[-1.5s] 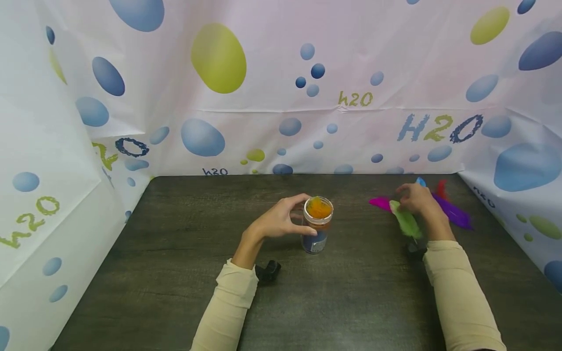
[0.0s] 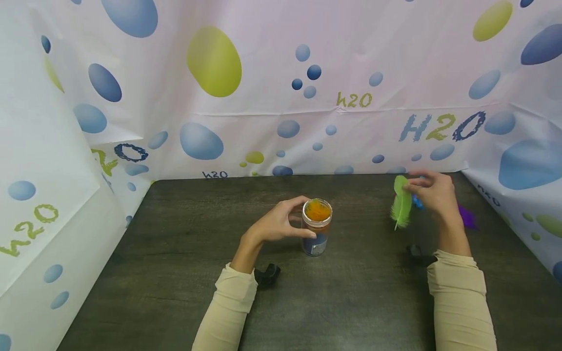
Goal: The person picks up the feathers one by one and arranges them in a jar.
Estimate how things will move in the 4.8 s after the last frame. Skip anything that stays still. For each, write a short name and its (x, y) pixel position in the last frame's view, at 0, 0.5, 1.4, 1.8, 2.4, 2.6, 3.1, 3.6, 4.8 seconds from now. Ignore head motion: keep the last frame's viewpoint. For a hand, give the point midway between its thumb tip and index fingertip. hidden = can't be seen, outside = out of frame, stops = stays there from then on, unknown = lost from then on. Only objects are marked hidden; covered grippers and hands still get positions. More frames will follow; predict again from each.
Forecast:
light green feather: (401, 202) (401, 201) (398, 197) (381, 200) (367, 204) (361, 206) (355, 203) (340, 194) (320, 204)
right hand: (407, 180) (405, 174) (407, 171) (390, 173) (376, 171) (371, 170) (369, 163) (353, 153) (327, 168)

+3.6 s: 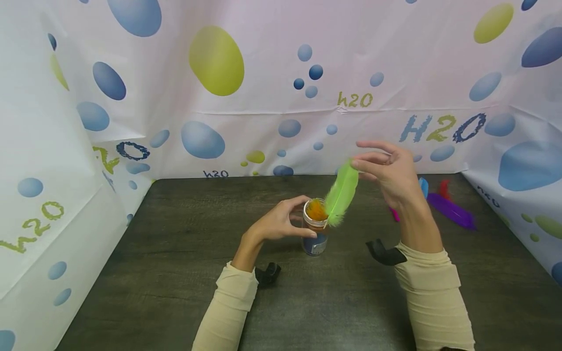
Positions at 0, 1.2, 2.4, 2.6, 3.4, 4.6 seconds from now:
light green feather: (342, 192) (322, 202) (319, 219) (318, 232) stops
right hand: (354, 153) (328, 167) (318, 190) (319, 188) (338, 187) (395, 177)

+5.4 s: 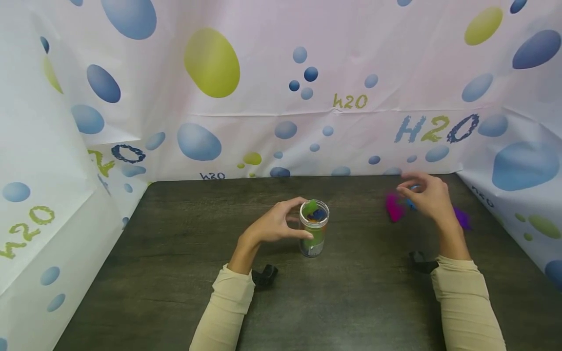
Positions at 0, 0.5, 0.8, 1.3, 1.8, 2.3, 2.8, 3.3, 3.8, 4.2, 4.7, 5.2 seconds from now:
magenta feather: (394, 207) (394, 207) (394, 207) (394, 207) (390, 205) (389, 204) (385, 199) (381, 195) (377, 189) (376, 188) (370, 183) (348, 184)
right hand: (400, 182) (398, 188) (396, 190) (393, 196) (392, 200) (391, 198) (387, 189) (385, 184) (380, 180) (379, 177) (375, 169) (351, 170)

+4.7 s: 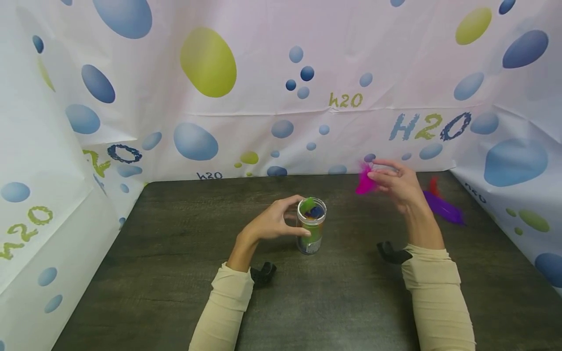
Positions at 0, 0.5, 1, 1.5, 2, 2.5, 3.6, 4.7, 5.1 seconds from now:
magenta feather: (366, 180) (345, 182) (326, 191) (315, 200) (313, 207) (312, 207) (312, 214) stops
right hand: (370, 167) (347, 168) (327, 177) (316, 187) (315, 196) (311, 196) (310, 200) (335, 184) (359, 176)

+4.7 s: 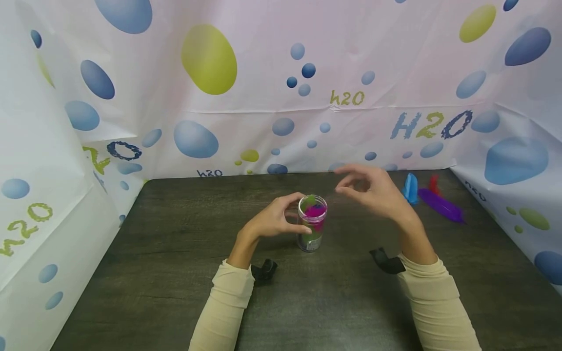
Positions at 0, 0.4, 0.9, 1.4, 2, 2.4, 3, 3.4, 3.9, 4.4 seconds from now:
purple feather: (441, 205) (441, 205) (441, 205) (441, 205) (441, 205) (441, 205) (442, 208) (432, 197) (422, 202) (404, 200)
right hand: (336, 182) (360, 175) (382, 175) (400, 181) (422, 187) (432, 192) (437, 198) (434, 189) (426, 178) (412, 172)

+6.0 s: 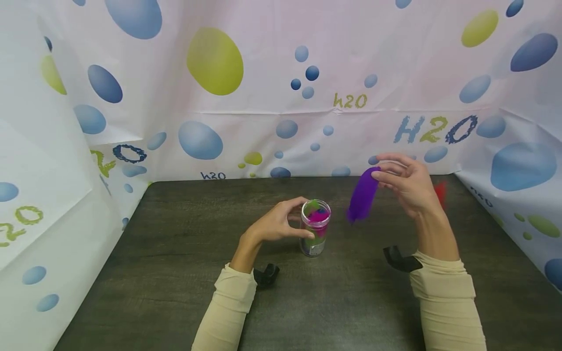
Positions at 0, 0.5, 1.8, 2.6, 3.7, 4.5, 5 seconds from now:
purple feather: (363, 195) (356, 187) (323, 196) (319, 211) (318, 219) stops
right hand: (375, 165) (369, 154) (331, 166) (320, 184) (315, 190) (352, 185) (382, 187)

